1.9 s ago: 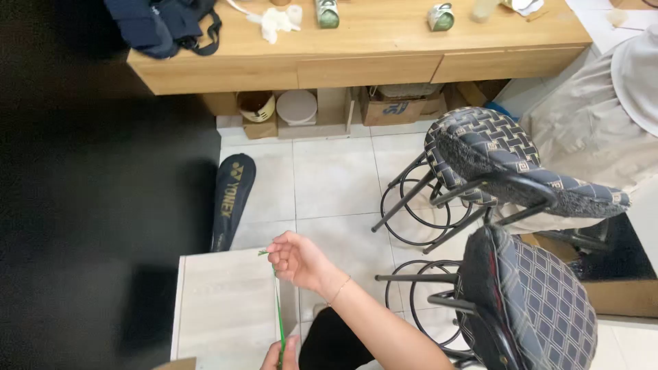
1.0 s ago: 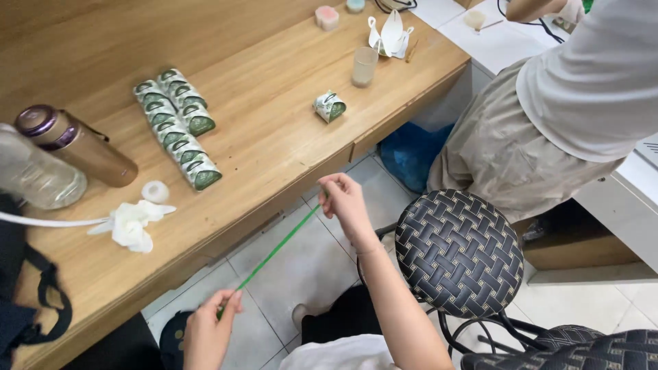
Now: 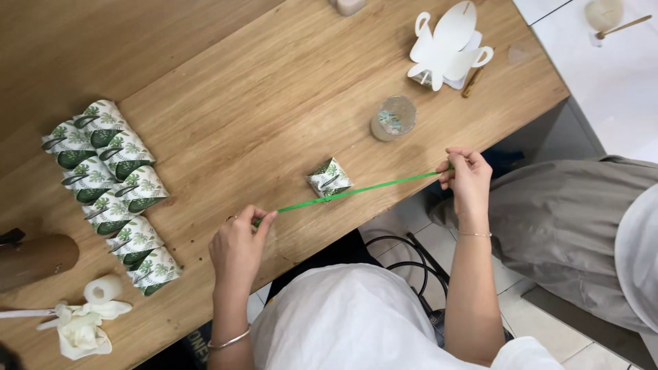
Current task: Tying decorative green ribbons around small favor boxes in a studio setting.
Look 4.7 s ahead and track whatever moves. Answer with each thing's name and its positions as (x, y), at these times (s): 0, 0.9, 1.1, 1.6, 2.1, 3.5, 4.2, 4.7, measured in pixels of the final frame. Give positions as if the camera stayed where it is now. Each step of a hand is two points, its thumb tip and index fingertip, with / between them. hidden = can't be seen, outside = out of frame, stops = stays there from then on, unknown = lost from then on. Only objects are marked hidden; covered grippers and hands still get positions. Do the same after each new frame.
green ribbon: (358, 191) (347, 188) (409, 189) (380, 169) (379, 173) (317, 199) (332, 201) (333, 195)
leaf-print favor box: (329, 180) (321, 181) (329, 182) (319, 189) (321, 195) (317, 200) (318, 206) (316, 207)
left hand: (273, 214)/(263, 220) (327, 209)/(320, 192) (329, 192)/(324, 182) (325, 207)/(323, 197) (326, 208)/(321, 200) (251, 190)/(252, 193) (300, 203)/(302, 173) (303, 191)/(306, 188)
right hand: (451, 153)/(446, 153) (382, 223)/(380, 222) (423, 204)/(429, 205) (335, 203)/(335, 198) (337, 199)/(337, 199) (375, 200)/(371, 196) (363, 198)/(351, 192) (357, 190)/(349, 183)

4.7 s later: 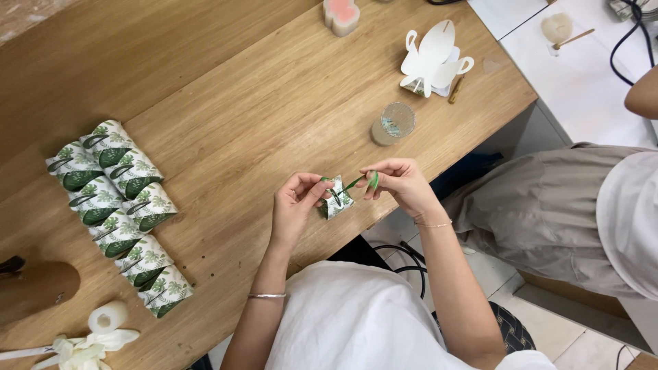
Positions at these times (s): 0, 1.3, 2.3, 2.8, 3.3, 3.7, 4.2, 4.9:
green ribbon: (350, 185) (338, 183) (333, 190) (328, 184) (327, 187) (325, 191) (318, 199) (315, 197)
leaf-print favor box: (334, 198) (331, 202) (335, 192) (331, 190) (329, 189) (327, 189) (317, 196) (317, 197)
left hand: (321, 184)/(322, 182) (340, 180)/(343, 177) (329, 180)/(325, 182) (323, 178)/(322, 179) (280, 179)/(282, 181) (270, 191)/(271, 194) (258, 203)/(255, 209) (310, 199)/(306, 190)
right hand: (371, 178)/(363, 172) (346, 181)/(348, 166) (364, 179)/(357, 181) (330, 195)/(331, 191) (388, 193)/(391, 199) (397, 187)/(407, 194) (387, 185)/(397, 190) (325, 198)/(330, 194)

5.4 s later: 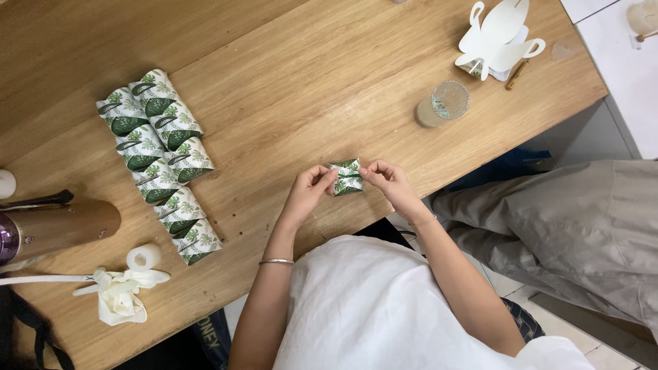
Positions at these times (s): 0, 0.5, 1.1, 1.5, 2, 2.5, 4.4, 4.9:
green ribbon: (347, 176) (347, 169) (345, 173) (344, 177) (347, 166) (341, 169) outside outside
leaf-print favor box: (347, 177) (346, 182) (340, 180) (343, 185) (340, 178) (344, 176) outside outside
left hand: (336, 173)/(337, 180) (329, 165)/(339, 164) (344, 184)/(336, 180) (345, 185)/(343, 174) (342, 179)/(335, 174) (338, 173)/(335, 174) unknown
right hand: (363, 171)/(362, 178) (360, 163)/(353, 163) (352, 171)/(354, 163) (350, 181)/(351, 171) (347, 181)/(343, 174) (367, 167)/(374, 160) outside outside

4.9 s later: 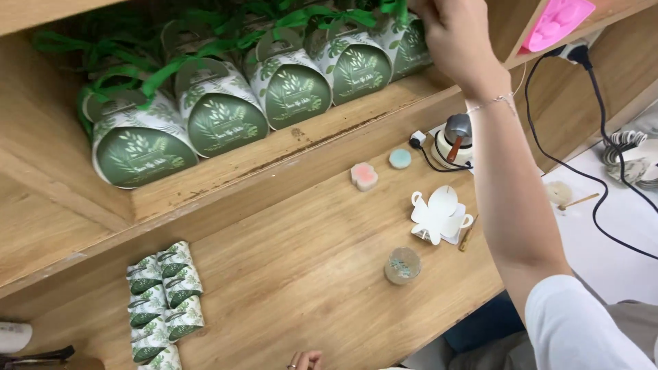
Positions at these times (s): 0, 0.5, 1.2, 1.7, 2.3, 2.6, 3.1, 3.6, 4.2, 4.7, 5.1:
leaf-print favor box: (162, 362) (162, 362) outside (188, 366) (302, 311) (311, 310) stops
glass cup with colored bits: (403, 266) (403, 266) (403, 266) (403, 266) (403, 266) (403, 266) (386, 253) (377, 230) stops
unfolded white paper box: (439, 216) (439, 216) (439, 216) (439, 216) (439, 216) (439, 216) (439, 216) (439, 216) (439, 216) (439, 216) (400, 191)
thin gold tool: (468, 235) (468, 235) (468, 235) (468, 235) (468, 235) (468, 235) (468, 235) (468, 235) (468, 235) (457, 230) (459, 220)
white tissue: (453, 233) (453, 233) (453, 233) (453, 233) (453, 233) (453, 233) (453, 233) (453, 233) (453, 233) (453, 233) (428, 224)

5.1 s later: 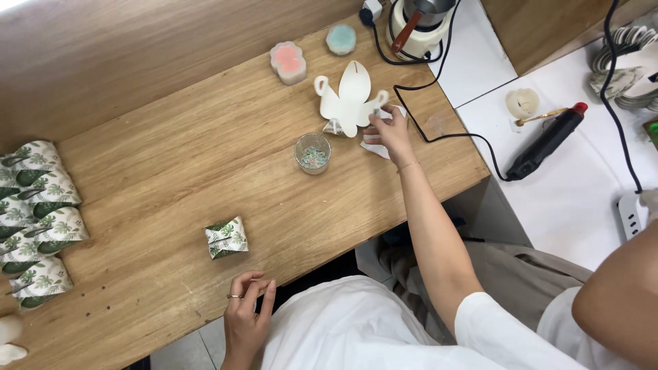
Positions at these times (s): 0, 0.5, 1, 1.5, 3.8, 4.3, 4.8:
unfolded white paper box: (349, 102) (355, 84) stops
thin gold tool: (407, 139) (405, 127) (403, 114) stops
white tissue: (378, 142) (390, 136) (386, 140) stops
left hand: (272, 286)/(268, 284) (287, 284)/(284, 282) (291, 255)/(289, 253) (304, 195)/(308, 195) unknown
right hand: (374, 118)/(380, 108) (382, 145)/(392, 139) (393, 173)/(407, 165) (532, 134)/(532, 136) outside outside outside

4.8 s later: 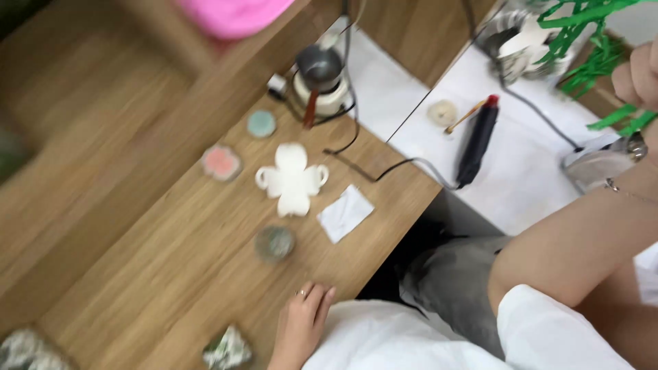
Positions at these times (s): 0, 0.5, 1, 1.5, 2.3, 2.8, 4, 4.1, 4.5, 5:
leaf-print favor box: (227, 349) (227, 349) (227, 349) (227, 349) (227, 349) (227, 349) (227, 343) (227, 346) (225, 349) (210, 362)
bunch of green ribbons: (591, 18) outside (161, 314) (168, 318) stops
green ribbon: hidden hidden hidden hidden (189, 315) (308, 243) (237, 323) (236, 334) (236, 363) (228, 357)
left hand: (328, 295)/(326, 296) outside outside outside outside outside outside/(210, 358) outside/(210, 357) (215, 369)/(206, 368) outside
right hand: (651, 83)/outside (226, 255)/(248, 271) (218, 281)/(232, 269) (283, 281)/(277, 260) (233, 316)/(221, 303) (405, 245)/(405, 249) (230, 348)/(228, 349) (230, 354)/(224, 354) (227, 363)/(223, 358) (243, 344)/(240, 336)

